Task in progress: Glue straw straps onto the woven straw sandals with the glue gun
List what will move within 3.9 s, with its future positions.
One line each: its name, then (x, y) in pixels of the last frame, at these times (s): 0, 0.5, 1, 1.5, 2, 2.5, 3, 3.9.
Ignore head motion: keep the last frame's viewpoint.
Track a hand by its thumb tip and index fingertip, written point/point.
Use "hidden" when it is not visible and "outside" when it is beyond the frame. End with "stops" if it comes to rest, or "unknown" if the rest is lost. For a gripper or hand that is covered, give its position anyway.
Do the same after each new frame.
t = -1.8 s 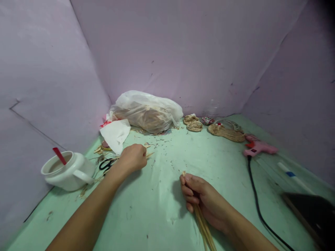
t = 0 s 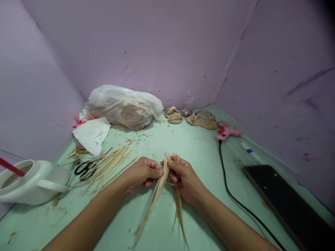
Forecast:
bundle of straw strips: (178, 199) (178, 200) (178, 203) (179, 204) (168, 204) (170, 205) (182, 214) (193, 183)
pale wide straw strip: (154, 199) (159, 199) (167, 205) (166, 207) (163, 202) hidden hidden hidden
left hand: (167, 172)/(159, 178) (168, 172)/(159, 177) (165, 163)/(163, 162) (166, 166)/(163, 167) (164, 164)/(160, 166) (165, 164)/(163, 164) (163, 183)/(167, 178) (167, 223)/(169, 219)
right hand: (166, 159)/(168, 164) (168, 156)/(168, 164) (162, 163)/(164, 169) (161, 168)/(162, 173) (161, 167)/(157, 171) (160, 170)/(160, 179) (160, 188)/(162, 197) (186, 149)/(190, 154)

